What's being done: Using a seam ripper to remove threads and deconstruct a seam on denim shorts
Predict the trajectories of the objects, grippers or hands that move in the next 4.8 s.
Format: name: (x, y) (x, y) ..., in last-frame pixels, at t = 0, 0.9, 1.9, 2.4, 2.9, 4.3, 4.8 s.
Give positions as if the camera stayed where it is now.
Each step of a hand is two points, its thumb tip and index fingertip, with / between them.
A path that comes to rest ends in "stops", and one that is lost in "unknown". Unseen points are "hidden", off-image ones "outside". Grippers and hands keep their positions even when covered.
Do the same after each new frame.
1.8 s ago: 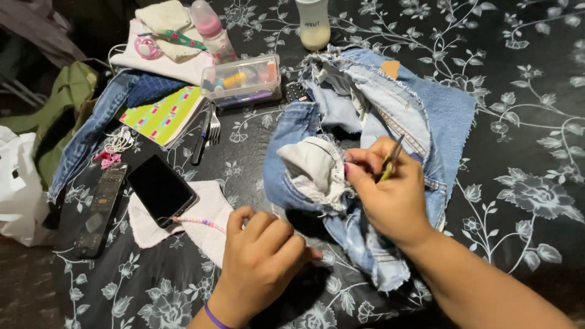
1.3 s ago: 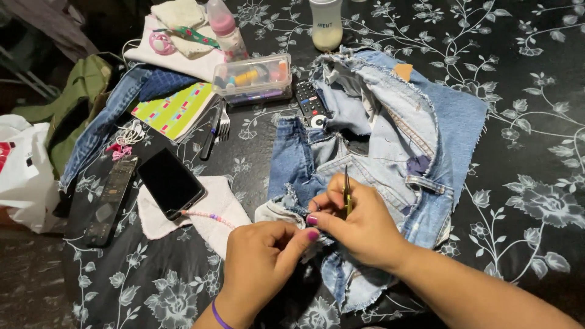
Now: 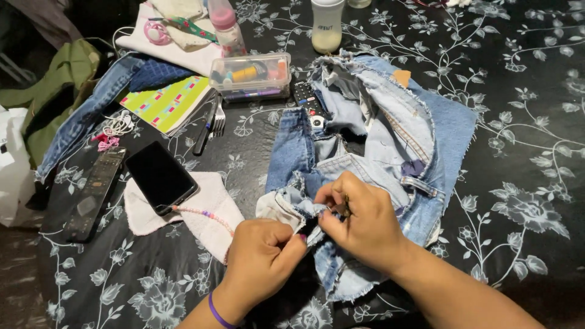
blue denim shorts: (367, 164) (362, 164) (343, 164) (334, 168) (323, 169) (315, 173) (312, 175)
small yellow thread snips: (346, 208) (336, 210) (316, 226) (314, 220) (315, 219) (313, 213) (308, 214)
left hand: (296, 237)/(267, 254) (293, 223)/(278, 242) (284, 211)/(266, 238) (282, 215)/(272, 240) (278, 215)/(266, 241) (277, 217)/(263, 244) (284, 222)/(267, 245)
right hand: (326, 214)/(341, 206) (307, 210)/(331, 213) (318, 224)/(331, 243) (318, 218)/(330, 236) (318, 215)/(332, 234) (317, 213)/(325, 228) (311, 217)/(322, 231)

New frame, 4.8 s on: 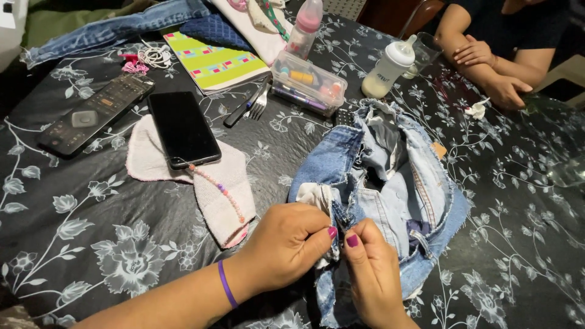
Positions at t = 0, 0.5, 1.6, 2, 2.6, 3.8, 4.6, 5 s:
blue denim shorts: (373, 199) (375, 199) (378, 200) (378, 200) (379, 201) (387, 202) (393, 204) (399, 204)
small yellow thread snips: (344, 232) (350, 227) (346, 231) (346, 231) (345, 233) (375, 240) (389, 227) (392, 226)
left hand: (334, 231)/(305, 245) (330, 225)/(302, 241) (333, 231)/(305, 243) (332, 231)/(307, 243) (337, 239)/(310, 249) (330, 229)/(306, 231) (330, 234)/(307, 251) (337, 233)/(316, 251)
right hand: (350, 236)/(348, 253) (357, 230)/(354, 249) (355, 236)/(351, 251) (355, 235)/(353, 253) (354, 236)/(355, 256) (337, 233)/(366, 241) (348, 227)/(379, 233) (352, 223)/(383, 230)

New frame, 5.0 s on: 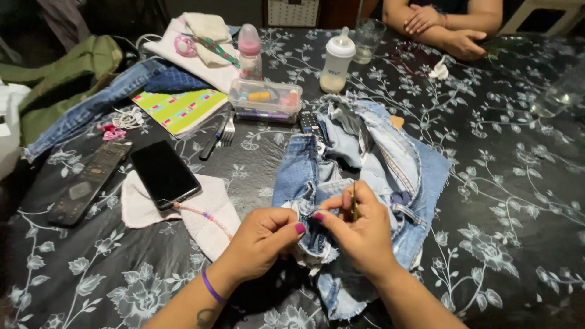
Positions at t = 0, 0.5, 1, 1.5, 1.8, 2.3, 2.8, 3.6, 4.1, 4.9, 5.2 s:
blue denim shorts: (353, 183) (344, 185) (339, 179) (336, 180) (336, 181) (334, 180) (334, 182) (336, 182) (335, 182) (340, 179) (339, 179)
small yellow thread snips: (354, 205) (346, 244) (337, 237) (339, 236) (339, 236) (337, 235) (337, 230) (330, 233) (329, 226) (330, 233) (329, 233)
right hand: (318, 212)/(346, 211) (348, 237)/(346, 250) (343, 237)/(346, 248) (343, 239)/(347, 247) (343, 241)/(347, 246) (341, 241)/(345, 246) (340, 231)/(344, 241) (334, 232)/(338, 246) (335, 225)/(338, 240) (335, 231)/(339, 245) (335, 231)/(337, 244)

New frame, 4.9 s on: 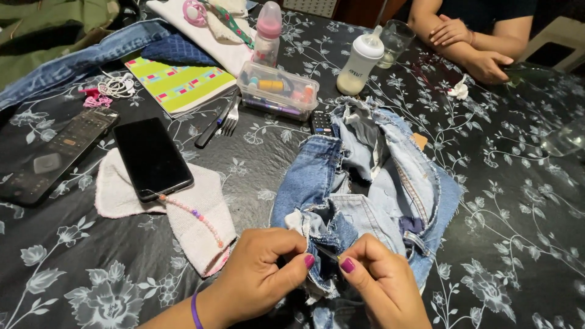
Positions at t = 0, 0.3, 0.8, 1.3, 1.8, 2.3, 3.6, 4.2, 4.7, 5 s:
blue denim shorts: (358, 201) (358, 202) (360, 201) (357, 202) (358, 205) (362, 211) (365, 206) (360, 216) stops
small yellow thread snips: (336, 259) (335, 258) (337, 257) (334, 267) (373, 259) (373, 258) (367, 243) (336, 281) (328, 264) (330, 266)
left hand: (311, 254)/(294, 272) (313, 258)/(297, 272) (313, 258)/(298, 272) (313, 265)/(299, 276) (314, 270)/(297, 280) (307, 271)/(286, 281) (289, 252)/(271, 268) (296, 248)/(287, 271) (300, 250)/(291, 273) (300, 250)/(291, 275)
right hand: (343, 259)/(344, 272) (343, 259)/(342, 272) (344, 257)/(344, 270) (343, 263)/(345, 276) (324, 259)/(365, 264) (331, 249)/(364, 264) (321, 251)/(356, 253) (336, 289)/(339, 289) (337, 268)/(337, 280) (338, 270)/(341, 281)

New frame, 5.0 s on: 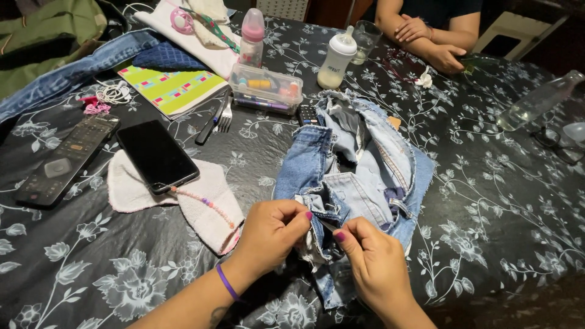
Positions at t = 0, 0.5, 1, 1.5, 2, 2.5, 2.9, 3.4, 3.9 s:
small yellow thread snips: (332, 229) (332, 227) (333, 232) (332, 227) (358, 246) (353, 221) (353, 214) (351, 208) (375, 238)
left hand: (306, 216)/(301, 238) (307, 218)/(299, 239) (309, 218)/(303, 238) (311, 221)/(293, 241) (310, 224)/(301, 242) (326, 222)/(305, 240) (312, 228)/(290, 242) (315, 230)/(290, 243) (325, 232)/(309, 246)
right hand: (339, 230)/(342, 242) (339, 228)/(341, 242) (339, 233)/(344, 247) (337, 226)/(342, 245) (370, 248)/(350, 245) (319, 221)/(329, 219) (324, 215)/(347, 221) (322, 209)/(347, 218) (358, 240)/(362, 232)

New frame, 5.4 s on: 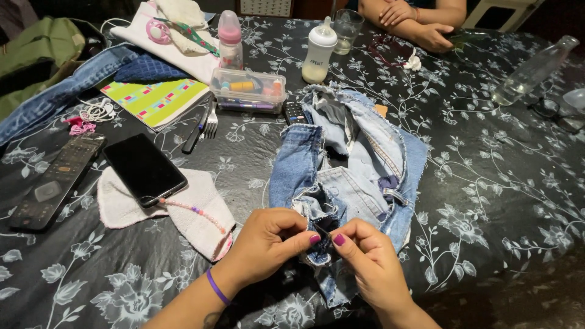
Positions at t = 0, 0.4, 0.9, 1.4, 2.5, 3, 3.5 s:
small yellow thread snips: (330, 234) (332, 238) (330, 235) (338, 239) (362, 215) (346, 245) (337, 242)
right hand: (337, 237)/(333, 244) (341, 242)/(335, 243) (338, 240)/(331, 244) (347, 241)/(337, 243) (324, 205)/(358, 217) (353, 247)/(346, 249) (345, 241)/(338, 258)

